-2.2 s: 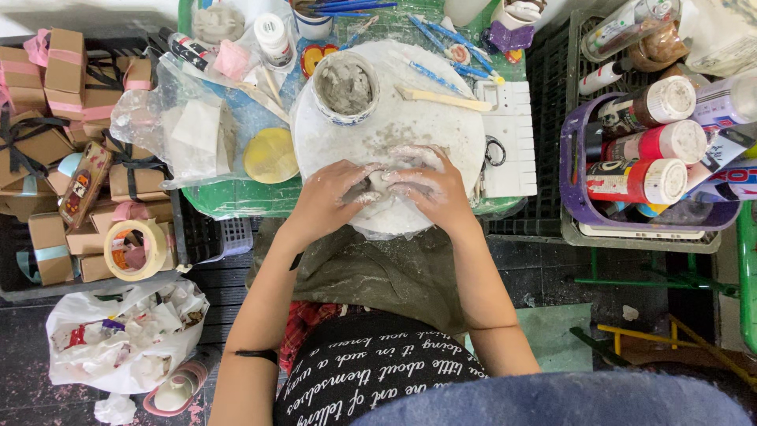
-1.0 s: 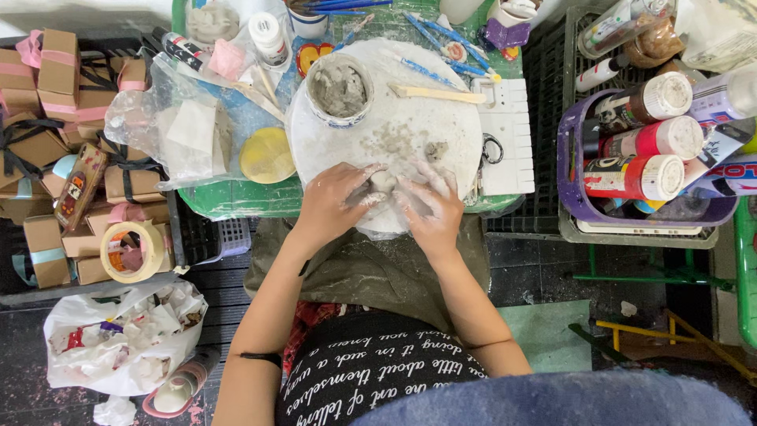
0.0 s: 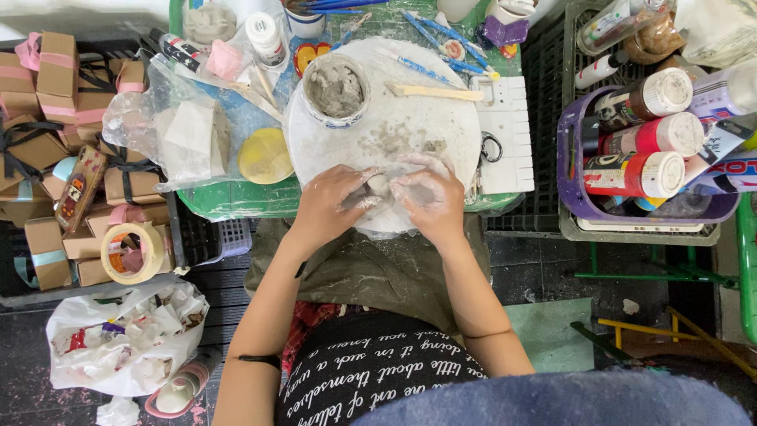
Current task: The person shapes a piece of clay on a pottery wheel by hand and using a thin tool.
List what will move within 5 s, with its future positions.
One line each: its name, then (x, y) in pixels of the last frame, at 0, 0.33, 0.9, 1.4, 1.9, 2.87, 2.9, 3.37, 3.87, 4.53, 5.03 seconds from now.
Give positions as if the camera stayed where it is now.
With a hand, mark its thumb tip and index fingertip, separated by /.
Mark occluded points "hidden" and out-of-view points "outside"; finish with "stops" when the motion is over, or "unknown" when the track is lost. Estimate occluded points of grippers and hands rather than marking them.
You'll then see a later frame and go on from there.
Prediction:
small grey clay figure: (375, 186) (373, 184) (372, 184) (356, 175) (368, 185) (369, 182) (369, 182) (372, 184) (371, 182) (362, 178) (358, 171)
left hand: (367, 204)/(379, 169) (366, 202)/(377, 166) (376, 206)/(377, 165) (363, 190)/(358, 153) (364, 205)/(369, 168) (374, 196)/(362, 170) (374, 196)/(361, 170) (373, 199)/(362, 172) (375, 197)/(361, 171) (369, 195)/(361, 163) (362, 187)/(360, 153)
right hand: (397, 190)/(402, 182) (393, 205)/(395, 184) (388, 197)/(389, 178) (406, 187)/(408, 167) (391, 192)/(391, 172) (388, 202)/(386, 177) (388, 203)/(386, 177) (390, 190)/(392, 174) (390, 190)/(398, 164) (471, 102)/(474, 94) unknown

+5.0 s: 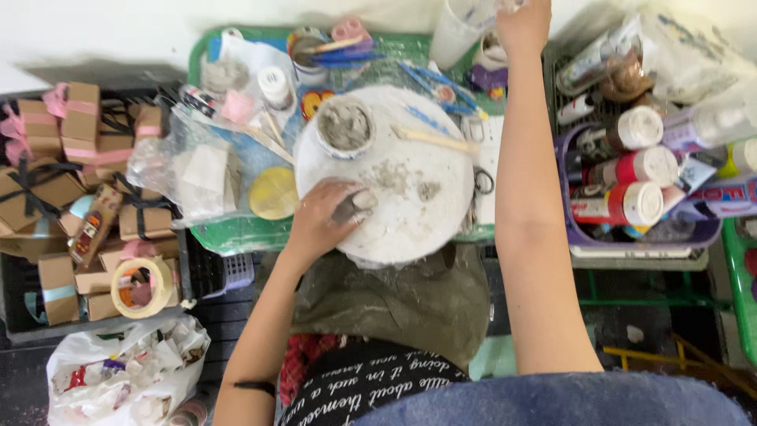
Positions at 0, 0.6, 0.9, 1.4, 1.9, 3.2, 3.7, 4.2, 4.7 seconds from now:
thin blue paintbrush: hidden (542, 13) (501, 93) (427, 238) (427, 245) (443, 244) (450, 241) stops
left hand: (363, 217)/(361, 186) (364, 216)/(353, 183) (369, 212)/(351, 180) (378, 212)/(362, 183) stops

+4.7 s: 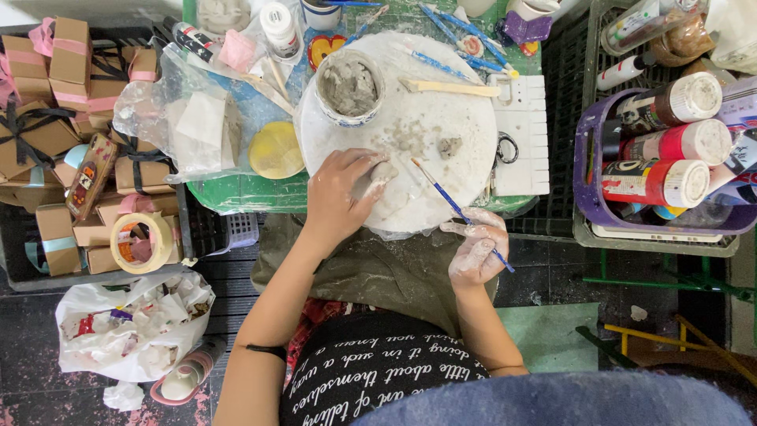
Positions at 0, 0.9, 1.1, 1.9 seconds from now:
thin blue paintbrush: (461, 214) (464, 214) (464, 214) (476, 216)
left hand: (382, 186)/(383, 159) (384, 179)/(385, 157) (383, 177)/(383, 157) (383, 203)/(383, 169)
right hand: (487, 242)/(473, 227) (493, 239)/(475, 226) (494, 240)/(476, 227) (491, 229)/(497, 221)

